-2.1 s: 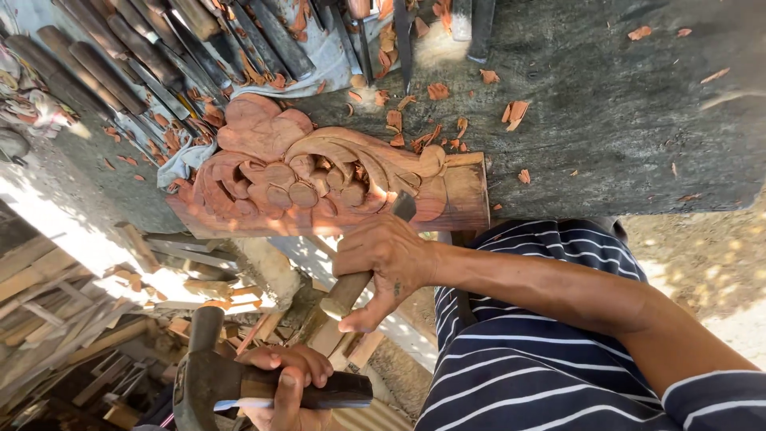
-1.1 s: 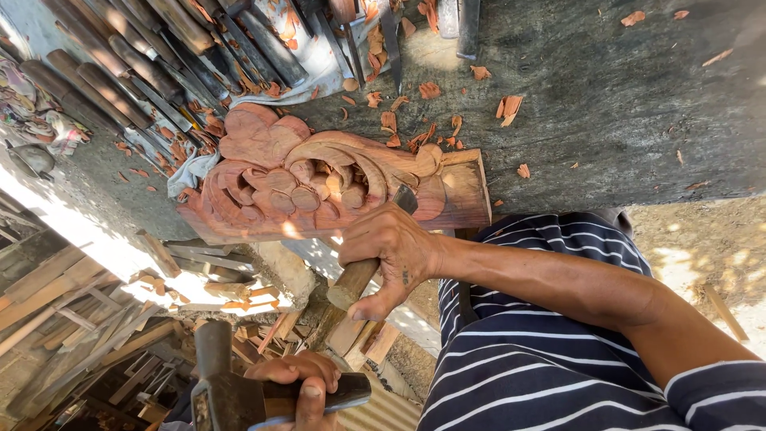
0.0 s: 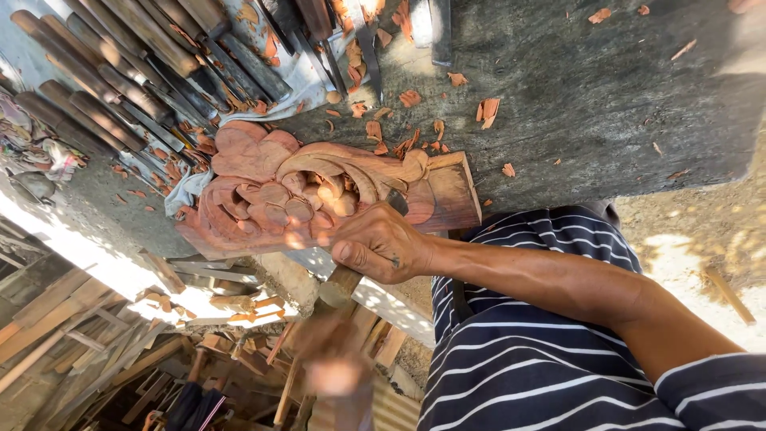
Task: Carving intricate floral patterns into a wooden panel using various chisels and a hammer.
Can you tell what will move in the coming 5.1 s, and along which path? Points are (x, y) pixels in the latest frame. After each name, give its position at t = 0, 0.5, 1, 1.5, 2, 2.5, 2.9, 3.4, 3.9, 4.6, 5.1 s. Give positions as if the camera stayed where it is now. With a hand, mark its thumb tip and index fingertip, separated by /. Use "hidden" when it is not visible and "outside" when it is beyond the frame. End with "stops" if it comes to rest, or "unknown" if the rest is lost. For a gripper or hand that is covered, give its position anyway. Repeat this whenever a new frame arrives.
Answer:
claw hammer with dark handle: (335, 353) (347, 324) (312, 370) (317, 361) (319, 297) (285, 315) (300, 313) (244, 332) (219, 354) outside outside
gouge with pale-ended brown wooden handle: (356, 259) (377, 269) (358, 258) (359, 269) (341, 246) (400, 325) (380, 290) (466, 202) (449, 172) (448, 178) (447, 182)
left hand: (360, 315)/(343, 316) (369, 332)/(349, 311) (367, 329)/(350, 324) (357, 340)/(346, 354) (332, 320)/(315, 306) (334, 317)/(325, 313) (351, 314)/(342, 311) (319, 310)/(310, 306) (301, 328)/(293, 321) (340, 291)/(321, 270) (303, 349)/(265, 336)
right hand: (337, 249)/(361, 256) (354, 252)/(372, 255) (341, 249)/(361, 256) (340, 267)/(365, 264) (328, 231)/(354, 239) (382, 326)/(403, 324) (372, 276)/(379, 284) (431, 213)/(426, 204) (414, 192)/(421, 177) (431, 196)/(415, 186) (431, 210)/(416, 184)

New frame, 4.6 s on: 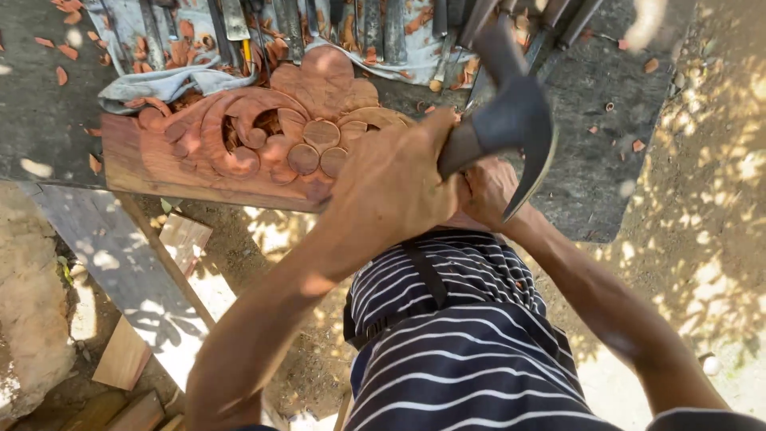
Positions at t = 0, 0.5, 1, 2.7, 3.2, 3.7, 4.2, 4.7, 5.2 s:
claw hammer with dark handle: (500, 122) (528, 116) (411, 176) outside outside stops
gouge with pale-ended brown wooden handle: (494, 161) (491, 165) (536, 199) hidden hidden hidden hidden hidden hidden
flat chisel with dark wooden handle: hidden hidden hidden (441, 6) (441, 6) (441, 6) (441, 6) outside (466, 9)
left hand: (452, 171)/(446, 147) (470, 168)/(460, 134) (383, 217)/(382, 176) (73, 197)/(51, 189) (76, 71)/(66, 68) (199, 40)/(190, 27) (343, 102)/(329, 74) (495, 22)/outside (462, 21)/outside
right hand: (461, 179)/(453, 166) (465, 185)/(461, 161) (481, 198)/(487, 191) unknown

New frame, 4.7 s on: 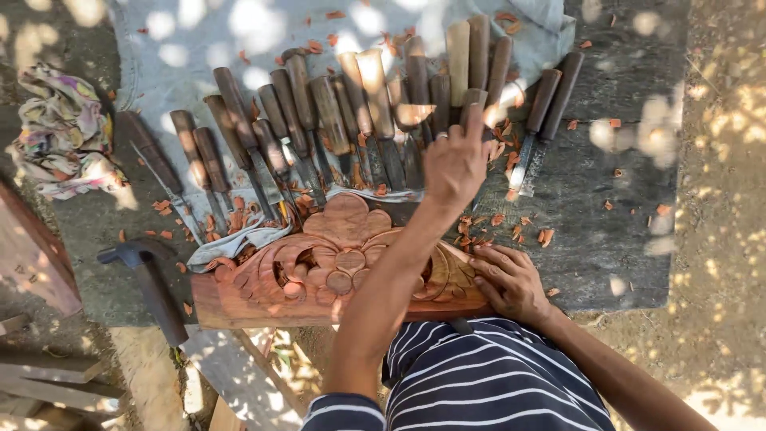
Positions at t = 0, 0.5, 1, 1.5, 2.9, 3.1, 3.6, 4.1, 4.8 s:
flat chisel with dark wooden handle: (470, 126) (473, 139) (210, 152) (248, 169) (407, 325) (478, 313) (529, 347) (496, 339) (482, 292)
left hand: (498, 144)/(474, 110) (471, 147)/(449, 110) (216, 151)/(186, 135) (276, 178)/(267, 180) (422, 374)/(413, 372) (479, 369)/(472, 367) (452, 397)/(447, 387) (537, 372)/(526, 345) (524, 304)/(509, 301)
right hand: (478, 282)/(472, 262) (470, 282)/(467, 265) (471, 272)/(466, 255) (464, 280)/(460, 263) (466, 270)/(461, 251) (481, 314)/(458, 315) (534, 323)/(553, 325) (489, 367)/(496, 337) (478, 314)/(481, 285)

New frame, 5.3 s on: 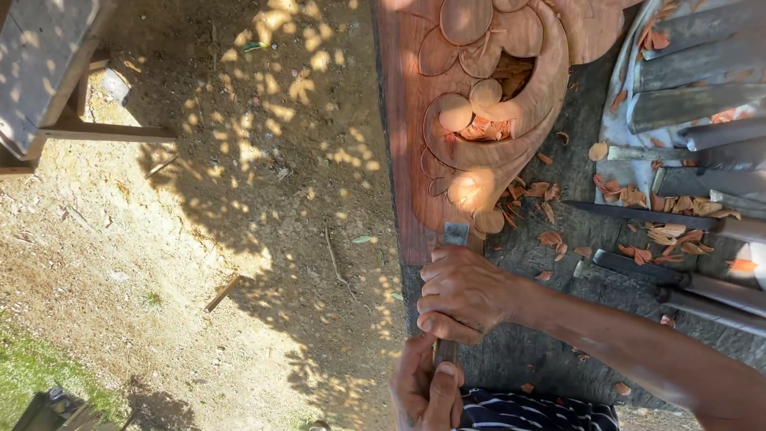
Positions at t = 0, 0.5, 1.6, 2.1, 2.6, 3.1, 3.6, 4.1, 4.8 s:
flat chisel with dark wooden handle: (449, 317) (443, 305) (432, 286) (447, 290) (447, 308) (444, 298) (438, 296) (439, 297) (522, 366)
left hand: (444, 361)/(440, 327) (437, 352)/(437, 320) (395, 341)/(395, 347) (438, 331)/(430, 303) (440, 347)/(434, 312) (440, 342)/(439, 315) (440, 332)/(440, 322) (438, 336)/(438, 324) (467, 396)/(470, 371)
right hand: (426, 322)/(452, 313) (425, 310)/(446, 305) (423, 289)/(447, 288) (426, 281)/(445, 284) (423, 298)/(453, 297) (421, 295)/(449, 297) (422, 295)/(445, 288) (425, 300)/(450, 289) (455, 375)/(468, 354)

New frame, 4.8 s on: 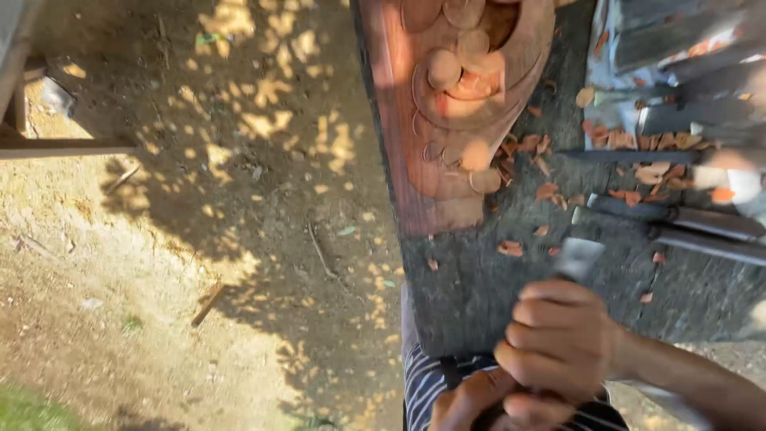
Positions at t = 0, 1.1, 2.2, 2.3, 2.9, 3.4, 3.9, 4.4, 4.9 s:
flat chisel with dark wooden handle: (545, 347) (452, 306) (448, 289) (452, 289) (435, 306) (434, 302) (425, 282) (423, 287) (410, 293)
left hand: (494, 385)/(491, 360) (454, 351)/(440, 318) (452, 328)/(450, 316) (460, 326)/(456, 310) (431, 350)/(427, 320) (431, 333)/(430, 313) (394, 376)/(400, 371) (384, 340)/(392, 343) (387, 338)/(382, 297)
right hand: (484, 367)/(491, 343) (442, 318)/(455, 294) (438, 294)/(459, 277) (441, 293)/(457, 279) (413, 318)/(445, 294) (413, 289)/(437, 288) (411, 269)/(434, 273) (412, 253)/(432, 261) (386, 297)/(405, 291)

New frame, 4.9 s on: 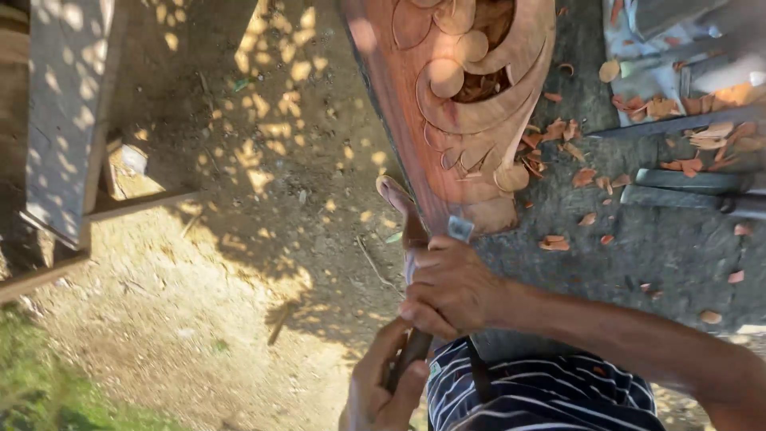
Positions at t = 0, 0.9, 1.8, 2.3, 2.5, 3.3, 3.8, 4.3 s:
flat chisel with dark wooden handle: (429, 314) (386, 275) (390, 271) (400, 267) (396, 270) (392, 291) stops
left hand: (413, 361)/(405, 321) (361, 312)/(369, 292) (346, 315)/(344, 301) (338, 323)/(321, 338) (354, 305)/(328, 326) (364, 324)/(371, 293) (370, 320)/(378, 296) (377, 321)/(382, 301)
right hand: (404, 322)/(423, 313) (368, 279)/(405, 269) (387, 252)/(408, 260) (392, 247)/(412, 255) (392, 250)/(413, 257) (376, 313)/(398, 282) (374, 298)/(406, 281) (381, 285)/(413, 281)

